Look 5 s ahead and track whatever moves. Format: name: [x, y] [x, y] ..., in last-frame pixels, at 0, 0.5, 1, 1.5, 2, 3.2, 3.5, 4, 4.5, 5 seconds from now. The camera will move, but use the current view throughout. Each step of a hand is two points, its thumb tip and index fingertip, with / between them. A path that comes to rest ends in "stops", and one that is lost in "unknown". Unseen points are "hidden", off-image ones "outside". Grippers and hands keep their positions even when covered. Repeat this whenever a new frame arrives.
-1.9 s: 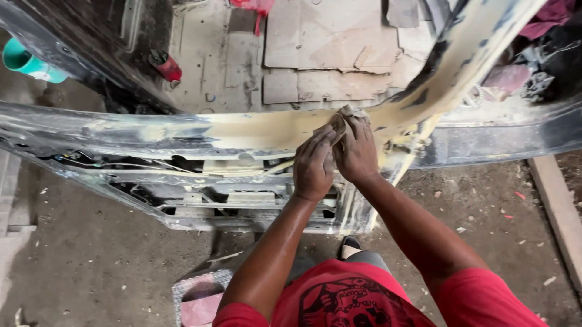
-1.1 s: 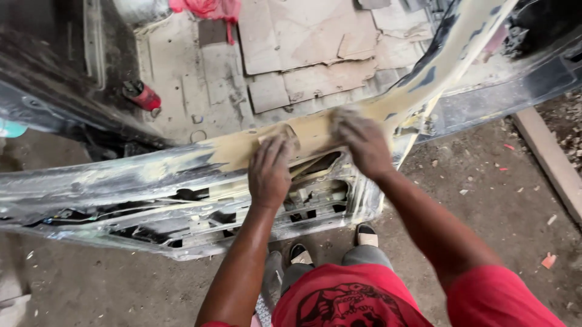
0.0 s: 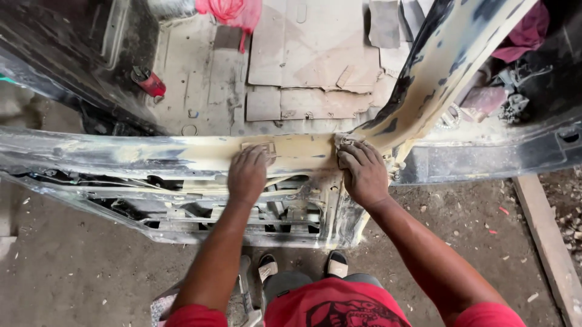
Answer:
folded tan sandpaper: [259, 148] [225, 149] [230, 148] [220, 151] [198, 153] [251, 150] [209, 150] [281, 140] [282, 143] [272, 148]
crumpled dusty rag: [347, 145] [349, 144] [313, 138] [309, 140] stops
left hand: [268, 159]/[263, 152] [227, 158]/[237, 151] [242, 153]/[241, 148] [230, 155]/[230, 145] [209, 160]/[209, 146] [259, 153]/[259, 149] [208, 164]/[203, 148] [293, 158]/[296, 146] [294, 154]/[294, 149] [283, 157]/[283, 149]
right hand: [344, 162]/[342, 153] [345, 158]/[343, 150] [308, 161]/[307, 143] [305, 161]/[303, 146] [305, 165]/[304, 146] [306, 163]/[305, 146] [304, 165]/[302, 147] [304, 163]/[301, 147] stops

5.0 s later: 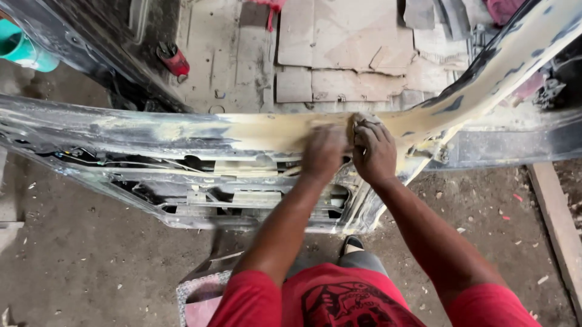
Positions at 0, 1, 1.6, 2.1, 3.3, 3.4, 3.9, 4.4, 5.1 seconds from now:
folded tan sandpaper: [326, 130] [265, 115] [250, 108] [273, 119] [312, 140] [308, 144] [302, 110] [314, 111] [321, 113]
crumpled dusty rag: [363, 124] [281, 146] [207, 144] [359, 122] [324, 162] [326, 169] [370, 121] stops
left hand: [337, 139]/[337, 131] [266, 129]/[270, 111] [245, 126]/[252, 108] [268, 133]/[274, 116] [317, 164]/[322, 145] [312, 165]/[311, 162] [299, 114]/[300, 105] [328, 117]/[311, 114] [330, 115]/[320, 112]
right hand: [356, 143]/[358, 129] [274, 154]/[270, 137] [233, 148]/[236, 133] [358, 125]/[363, 121] [323, 144]/[316, 144] [326, 152]/[320, 147] [355, 131]/[365, 109] [357, 131]/[367, 110] [355, 126]/[366, 113]

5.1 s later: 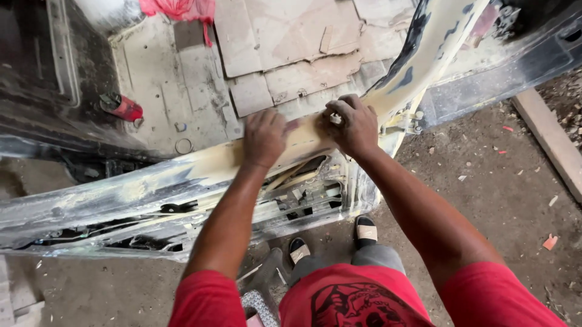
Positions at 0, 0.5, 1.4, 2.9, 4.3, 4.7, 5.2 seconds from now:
folded tan sandpaper: [283, 125] [271, 128] [303, 123] [303, 116] [274, 123] [264, 128] [270, 123]
crumpled dusty rag: [335, 118] [334, 116] [333, 123] [333, 118] [331, 114] [328, 115] [316, 118]
left hand: [293, 124]/[281, 125] [287, 126]/[270, 131] [312, 120]/[297, 122] [315, 114]/[299, 116] [288, 121]/[272, 126] [280, 122]/[262, 126] [277, 122]/[269, 122]
right hand: [322, 127]/[328, 111] [323, 127]/[328, 110] [319, 133]/[326, 114] [321, 125]/[325, 106] [322, 124]/[323, 104] [321, 124]/[322, 103] [310, 123]/[311, 108]

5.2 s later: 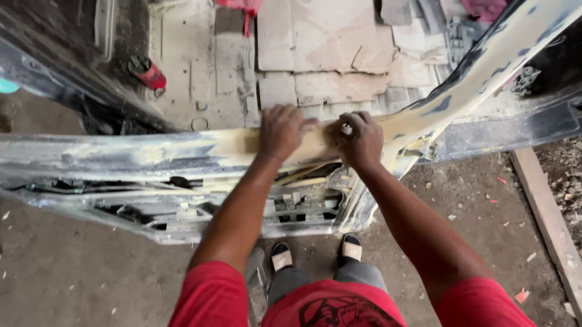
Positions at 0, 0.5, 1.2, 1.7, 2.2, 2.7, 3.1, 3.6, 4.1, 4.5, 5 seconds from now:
folded tan sandpaper: [300, 124] [285, 124] [287, 128] [303, 129] [284, 129] [312, 129] [295, 129] [288, 127] [314, 127] [318, 126] [276, 131]
left hand: [307, 124]/[299, 122] [296, 129]/[284, 124] [299, 133]/[283, 133] [301, 125]/[296, 125] [295, 131]/[282, 129] [320, 127]/[302, 123] [299, 127]/[291, 131] [301, 128]/[284, 132] [321, 127]/[307, 126] [319, 118]/[312, 123] [295, 128]/[280, 117]

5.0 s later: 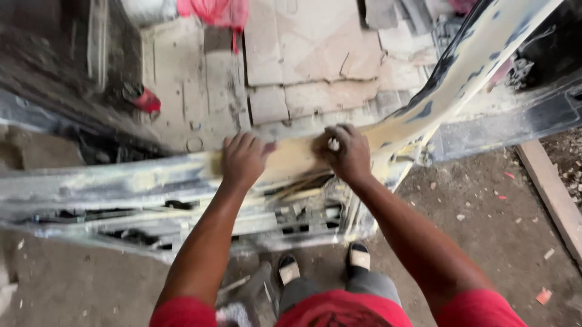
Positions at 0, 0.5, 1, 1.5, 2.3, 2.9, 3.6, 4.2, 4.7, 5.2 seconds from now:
folded tan sandpaper: [263, 146] [270, 141] [299, 138] [269, 145] [272, 140] [275, 140] [279, 137] [306, 136] [289, 139] [253, 144]
crumpled dusty rag: [333, 144] [331, 140] [335, 141] [334, 143] [332, 141] [332, 141] [336, 141] [334, 141] [333, 143] [370, 123]
left hand: [281, 142]/[266, 132] [283, 143]/[268, 145] [300, 133]/[292, 139] [287, 147]/[270, 147] [288, 141]/[272, 138] [291, 144]/[273, 145] [291, 142]/[276, 140] [309, 131]/[294, 133] [296, 134]/[285, 136] [267, 139]/[255, 137]
right hand: [322, 150]/[328, 130] [321, 146]/[327, 127] [320, 147]/[328, 128] [321, 152]/[327, 130] [322, 146]/[327, 127] [322, 147]/[327, 127] [324, 146]/[331, 127] [321, 146]/[329, 128] [316, 156]/[330, 121] [354, 121]/[374, 111]

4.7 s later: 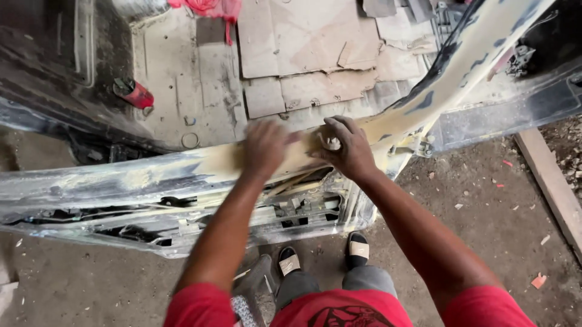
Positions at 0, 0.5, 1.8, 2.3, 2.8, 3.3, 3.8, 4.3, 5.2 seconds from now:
folded tan sandpaper: [286, 137] [249, 144] [172, 137] [159, 155] [162, 156] [221, 150] [254, 145] [294, 132] [320, 136]
crumpled dusty rag: [331, 141] [368, 119] [203, 182] [248, 159] [216, 176] [240, 168] [401, 126] [343, 145] [360, 143]
left hand: [293, 132]/[282, 134] [263, 138]/[251, 136] [172, 131]/[172, 130] [161, 147]/[161, 147] [163, 151]/[161, 152] [225, 147]/[214, 145] [259, 146]/[248, 139] [294, 131]/[283, 130] [330, 136]/[319, 135]
right hand: [314, 155]/[327, 118] [352, 118]/[372, 107] [188, 190]/[183, 183] [237, 168]/[246, 145] [221, 177]/[213, 161] [222, 182]/[221, 165] [389, 127]/[398, 118] [343, 152]/[337, 144] [362, 155]/[363, 141]

